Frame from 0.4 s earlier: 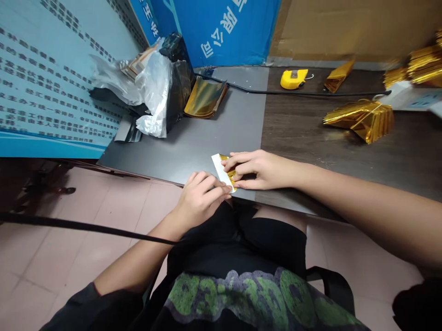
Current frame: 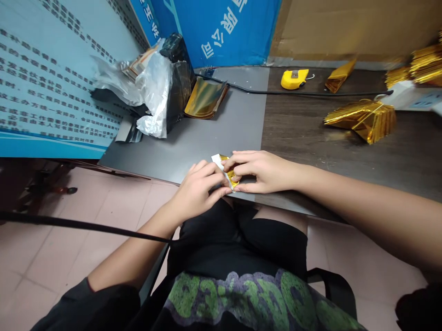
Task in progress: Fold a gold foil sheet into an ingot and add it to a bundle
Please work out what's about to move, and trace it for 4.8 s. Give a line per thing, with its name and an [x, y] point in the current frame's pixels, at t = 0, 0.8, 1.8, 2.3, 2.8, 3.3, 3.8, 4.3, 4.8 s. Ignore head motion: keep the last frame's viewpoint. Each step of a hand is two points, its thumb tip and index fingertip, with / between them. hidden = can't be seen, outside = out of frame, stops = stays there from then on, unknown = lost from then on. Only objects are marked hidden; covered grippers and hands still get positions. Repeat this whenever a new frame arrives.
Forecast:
gold foil sheet with white backing: [227, 171] [227, 172] [225, 173] [231, 176] [229, 170] [242, 168] [253, 162] stops
left hand: [230, 189]/[226, 188] [230, 186]/[226, 187] [229, 182]/[221, 171] [223, 180]/[227, 170] [223, 164]/[227, 165] [237, 173]/[248, 162] [249, 170]/[256, 156] stops
right hand: [234, 188]/[235, 185] [235, 187]/[237, 187] [229, 189]/[236, 186] [238, 192]/[240, 187] [245, 176]/[240, 173] [254, 158]/[249, 157] [262, 146]/[260, 137] [267, 141]/[264, 133] [268, 159]/[260, 149]

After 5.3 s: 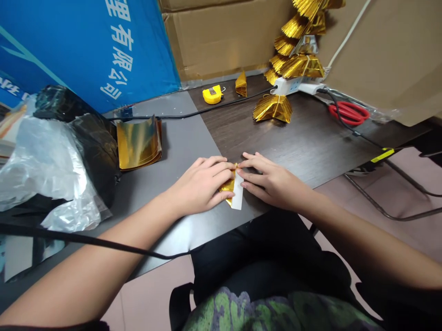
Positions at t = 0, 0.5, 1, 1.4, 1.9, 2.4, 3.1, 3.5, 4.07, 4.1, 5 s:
gold foil sheet with white backing: [233, 188] [235, 193] [239, 204] [234, 198] stops
left hand: [236, 196]/[230, 182] [235, 194]/[234, 184] [241, 214]/[241, 201] [239, 211]/[234, 195] [238, 213]/[232, 196] [238, 212]/[233, 196] [239, 214]/[237, 195] [236, 216]/[235, 195] stops
right hand: [243, 184]/[234, 177] [245, 201]/[237, 190] [242, 225]/[243, 228] [240, 220]/[239, 221] [240, 219]/[241, 220] [240, 215]/[242, 220] [241, 221]/[239, 224] stops

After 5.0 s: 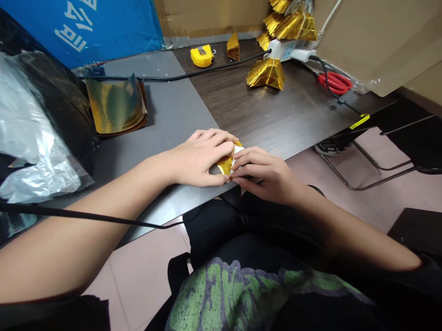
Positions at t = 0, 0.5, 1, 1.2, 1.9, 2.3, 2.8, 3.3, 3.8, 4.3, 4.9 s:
left hand: [229, 178]/[229, 162] [231, 175]/[229, 161] [230, 177]/[230, 162] [229, 176]/[229, 162] [228, 177]/[226, 163] [228, 176]/[226, 163] [229, 177]/[225, 162] [227, 174]/[228, 161] [230, 172]/[229, 161] [226, 172]/[231, 153] [219, 172]/[227, 171]
right hand: [235, 179]/[234, 181] [235, 186]/[234, 183] [236, 187]/[231, 180] [236, 188]/[230, 180] [240, 190]/[227, 184] [240, 190]/[226, 186] [240, 189]/[229, 183] [239, 188]/[230, 182] [244, 183]/[238, 173] [241, 173]/[235, 142] [255, 163]/[244, 160]

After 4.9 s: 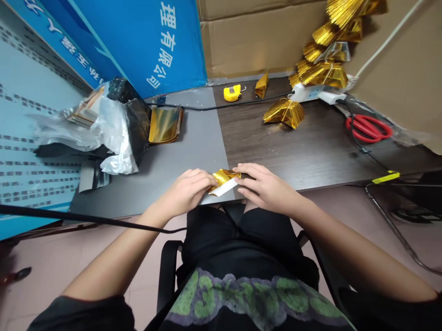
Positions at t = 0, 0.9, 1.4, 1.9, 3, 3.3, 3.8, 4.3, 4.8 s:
gold foil sheet with white backing: [224, 181] [225, 191] [225, 192] [226, 190] [225, 191] [226, 190] stops
left hand: [209, 187]/[217, 188] [209, 205]/[212, 203] [213, 202]/[212, 201] [212, 196]/[209, 197] [211, 193]/[204, 201] [210, 192]/[204, 199] [214, 190]/[208, 194] [213, 187]/[207, 195] [214, 187]/[206, 197]
right hand: [240, 189]/[235, 183] [244, 201]/[237, 200] [244, 196]/[236, 194] [242, 194]/[240, 197] [242, 188]/[245, 192] stops

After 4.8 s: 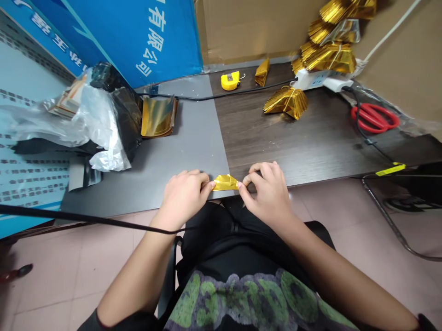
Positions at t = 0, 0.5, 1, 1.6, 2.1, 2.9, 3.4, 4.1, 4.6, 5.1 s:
gold foil sheet with white backing: [225, 183] [226, 182] [219, 184] [225, 190] [214, 130] [212, 119] [209, 111] [206, 127] [209, 131] [217, 145]
banded bundle of gold ingots: [287, 101] [287, 101] [287, 101] [287, 101] [287, 101] [287, 101] [287, 101] [287, 101] [287, 101] [269, 103]
left hand: [213, 182]/[204, 193] [214, 183]/[203, 193] [209, 183]/[201, 186] [221, 200]/[223, 195] [203, 131]/[202, 134] [202, 122]/[200, 127] [206, 115]/[197, 118] [213, 128]/[208, 133] [212, 132]/[208, 136] [217, 148]/[219, 148]
right hand: [242, 183]/[245, 188] [238, 190]/[235, 177] [229, 201]/[222, 182] [234, 190]/[225, 191] [216, 129]/[216, 129] [219, 110]/[220, 119] [216, 113]/[218, 114] [217, 128]/[207, 117] [259, 97]/[261, 74] [267, 108]/[264, 92]

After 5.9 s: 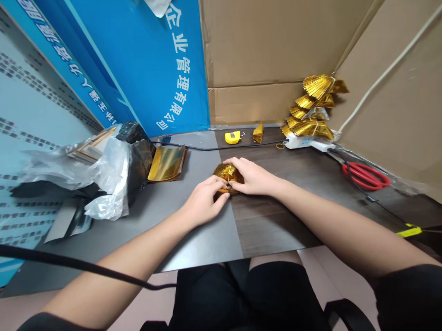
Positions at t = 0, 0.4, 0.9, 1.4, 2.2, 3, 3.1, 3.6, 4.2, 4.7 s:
gold foil sheet with white backing: [224, 189] [224, 190] [224, 189] [225, 187] [225, 187] [224, 186] [223, 186] [221, 184] [217, 181] [215, 179]
left hand: [226, 193]/[228, 196] [226, 192]/[229, 192] [226, 190]/[229, 189] [225, 190]/[228, 188] [224, 190]/[228, 188] [224, 189]/[227, 189] [224, 189]/[227, 188] [223, 186]/[223, 187] [213, 183]/[211, 181] [213, 181]/[209, 180]
right hand: [230, 182]/[222, 166] [230, 180]/[234, 174] [230, 180]/[229, 172] [230, 178]/[224, 171] [229, 177]/[220, 169] [229, 177]/[214, 163] [229, 177]/[214, 168] [230, 176]/[214, 173] [228, 176]/[213, 170] [228, 176]/[214, 167]

